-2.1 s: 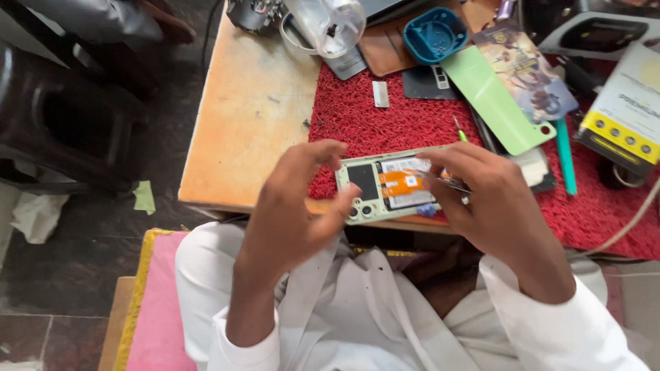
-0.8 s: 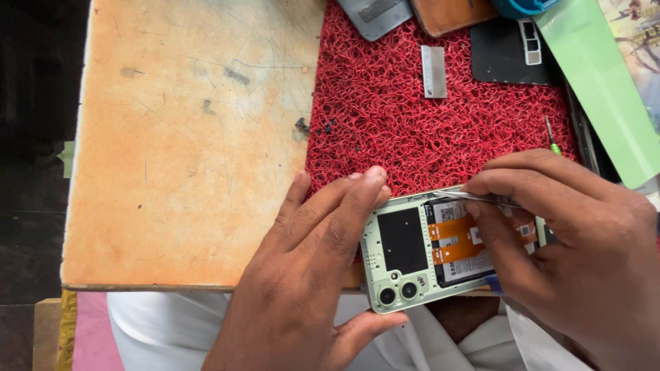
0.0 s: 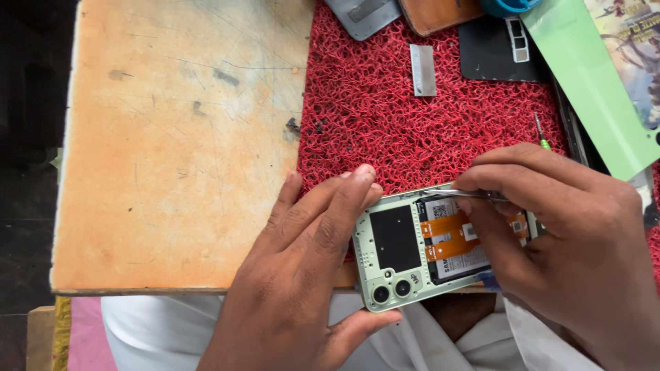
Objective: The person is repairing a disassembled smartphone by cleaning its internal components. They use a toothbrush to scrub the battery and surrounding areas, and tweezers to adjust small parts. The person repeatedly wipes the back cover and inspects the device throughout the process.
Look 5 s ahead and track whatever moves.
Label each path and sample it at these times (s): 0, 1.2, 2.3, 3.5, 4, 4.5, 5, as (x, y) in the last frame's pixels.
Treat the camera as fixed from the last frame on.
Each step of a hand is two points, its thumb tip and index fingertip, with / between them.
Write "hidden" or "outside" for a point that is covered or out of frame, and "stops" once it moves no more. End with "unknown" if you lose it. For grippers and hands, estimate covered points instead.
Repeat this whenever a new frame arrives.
opened light green smartphone: (445, 243) (448, 240) (452, 241) (451, 244) (443, 250) (443, 248) (480, 275)
metal tweezers: (470, 194) (468, 197) (480, 192) (496, 199) (458, 200) (470, 196) (499, 336)
left hand: (403, 330)/(356, 164) (405, 327)/(357, 164) (405, 329)/(361, 165) (407, 334)/(361, 166) (402, 340)/(360, 172) (404, 339)/(359, 173) (405, 366)/(412, 306)
right hand: (466, 202)/(464, 178) (471, 200)/(469, 177) (472, 200)/(468, 179) (471, 204)/(472, 157) (469, 228)/(464, 197) (482, 215)/(475, 194) (429, 361)/(438, 343)

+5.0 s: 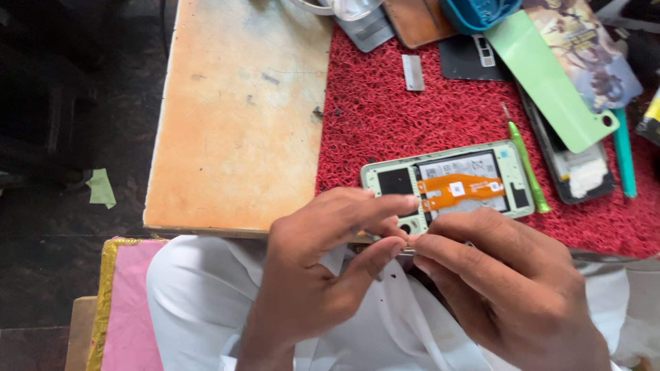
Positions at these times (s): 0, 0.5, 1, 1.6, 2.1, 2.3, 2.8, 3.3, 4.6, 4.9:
opened light green smartphone: (449, 190) (449, 190) (451, 213) (457, 212) (446, 215) (440, 212) (442, 213) (445, 210) stops
metal tweezers: (466, 245) (473, 163) (479, 89) stops
teal toothbrush: (624, 149) (624, 149) (606, 131) outside (502, 234) (430, 218) (481, 175) (457, 159) (502, 145) (495, 148)
left hand: (400, 249)/(400, 202) (350, 206)/(338, 179) (402, 270)/(390, 162) (397, 270)/(378, 157) (394, 270)/(341, 143) (390, 268)/(336, 138) (391, 270)/(332, 143) (392, 269)/(336, 136) (392, 259)/(338, 136) (389, 259)/(342, 135)
right hand: (418, 260)/(421, 232) (488, 136)/(492, 113) (609, 155)/(613, 144) (638, 235)/(653, 204) (482, 263)/(477, 220) (471, 274)/(458, 226) (538, 222)/(497, 180) (518, 179)/(492, 157) (524, 160)/(493, 135) (513, 162)/(483, 137)

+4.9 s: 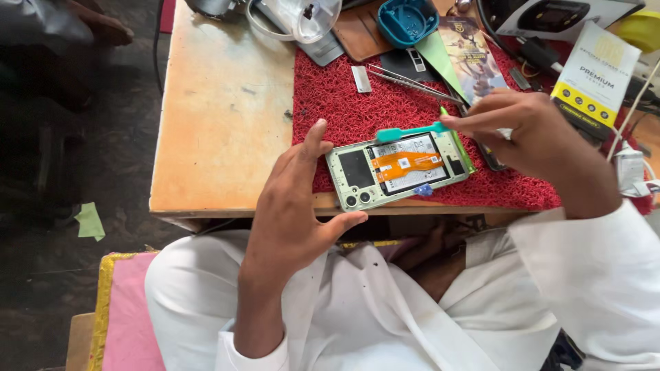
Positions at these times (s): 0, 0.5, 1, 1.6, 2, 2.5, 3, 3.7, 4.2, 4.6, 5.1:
metal tweezers: (412, 83) (412, 83) (421, 78) (462, 139) (452, 130) (445, 133) (445, 132) (448, 134) (447, 136) (447, 137) (452, 133)
teal toothbrush: (433, 128) (390, 105) (354, 122) stops
left hand: (362, 220)/(313, 117) (368, 229)/(348, 156) (380, 228)/(359, 156) (400, 217)/(370, 142) (400, 207)/(355, 137) (398, 214)/(353, 143) (399, 217)/(356, 143) (398, 215)/(347, 148) stops
right hand: (450, 138)/(422, 119) (419, 121)/(395, 96) (440, 93)/(435, 83) (473, 148)/(464, 130) (475, 135)/(462, 122) (470, 138)/(453, 124) (471, 134)/(455, 123) (472, 132)/(455, 119) (468, 135)/(453, 120) (469, 138)/(455, 123) (471, 136)/(462, 122)

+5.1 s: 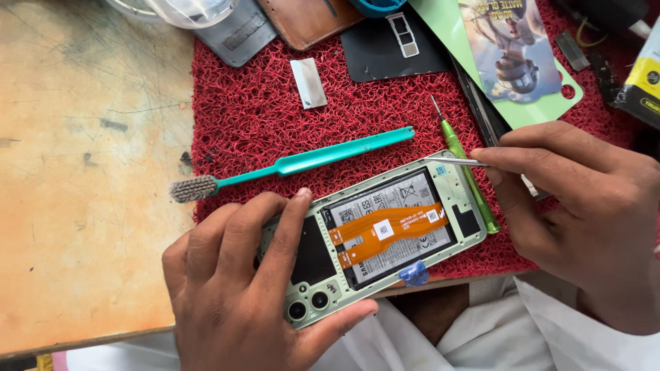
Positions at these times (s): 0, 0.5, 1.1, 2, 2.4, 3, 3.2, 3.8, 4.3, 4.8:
opened light green smartphone: (373, 237) (374, 241) (370, 270) (361, 284) (355, 278) (354, 270) (358, 269) (355, 273) stops
metal tweezers: (466, 162) (463, 173) (455, 182) (383, 223) (357, 206) (350, 201) (354, 202) (357, 208) (348, 203) (372, 208)
left hand: (375, 313)/(291, 196) (376, 309)/(291, 197) (365, 338)/(273, 216) (331, 340)/(262, 231) (333, 340)/(254, 215) (337, 333)/(268, 214) (337, 331)/(269, 212) (337, 338)/(264, 215) stops
right hand: (497, 164)/(484, 145) (491, 189)/(479, 160) (481, 211)/(468, 184) (387, 236)/(388, 218) (379, 214)/(371, 196) (376, 205)/(365, 199) (375, 206)/(368, 197) (373, 215)/(364, 199) (372, 213)/(365, 205) (376, 214)/(371, 203)

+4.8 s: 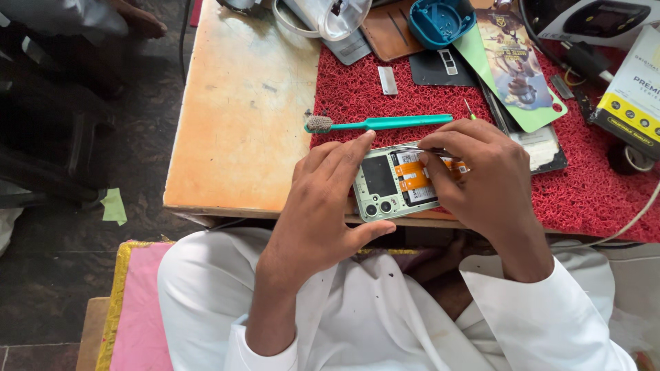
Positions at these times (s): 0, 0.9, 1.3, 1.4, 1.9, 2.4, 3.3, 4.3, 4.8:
opened light green smartphone: (411, 179) (410, 181) (407, 182) (407, 183) (406, 184) (408, 185) (408, 184) (416, 178) (425, 168)
metal tweezers: (423, 150) (412, 150) (409, 152) (408, 153) (403, 157) (403, 158) (402, 154) (405, 152) (394, 155)
left hand: (392, 235)/(368, 131) (400, 229)/(395, 142) (405, 227)/(399, 143) (404, 227)/(399, 143) (406, 230)/(397, 143) (406, 231)/(398, 143) (405, 233)/(377, 131) (408, 234)/(368, 122) (413, 226)/(369, 126)
right hand: (425, 155)/(423, 146) (422, 156)/(417, 147) (420, 158)/(416, 149) (416, 158)/(414, 149) (412, 158)/(412, 151) (414, 156)/(412, 149) (421, 163)/(414, 148) (416, 168)/(413, 163) (403, 160)/(403, 153)

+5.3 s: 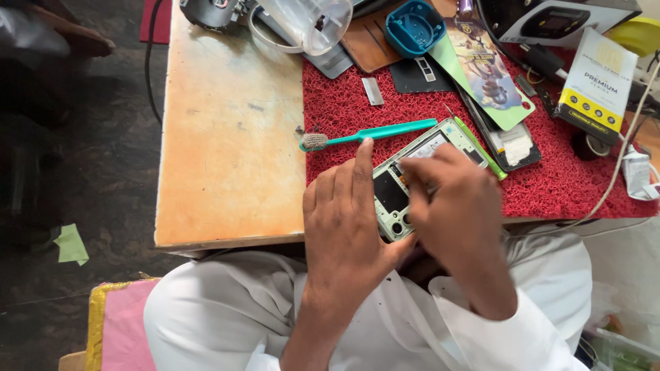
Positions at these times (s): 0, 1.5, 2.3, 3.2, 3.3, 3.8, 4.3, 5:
opened light green smartphone: (425, 177) (420, 178) (422, 181) (442, 195) (437, 191) (445, 190) (454, 191) (455, 188)
metal tweezers: (402, 168) (402, 167) (396, 173) (416, 76) stops
teal toothbrush: (370, 133) (370, 133) (370, 133) (382, 121) (392, 102) (440, 122) (444, 116) (447, 114)
left hand: (416, 230)/(364, 138) (418, 229)/(359, 137) (416, 231)/(364, 140) (432, 244)/(412, 163) (428, 246)/(411, 161) (429, 262)/(418, 167) (454, 255)/(433, 155) (446, 241)/(419, 150)
right hand: (407, 172)/(402, 162) (402, 175)/(396, 164) (404, 175)/(398, 164) (402, 127)/(390, 113) (421, 108)/(407, 91) (466, 141)/(456, 122) (467, 135)/(461, 116) (472, 132)/(466, 110)

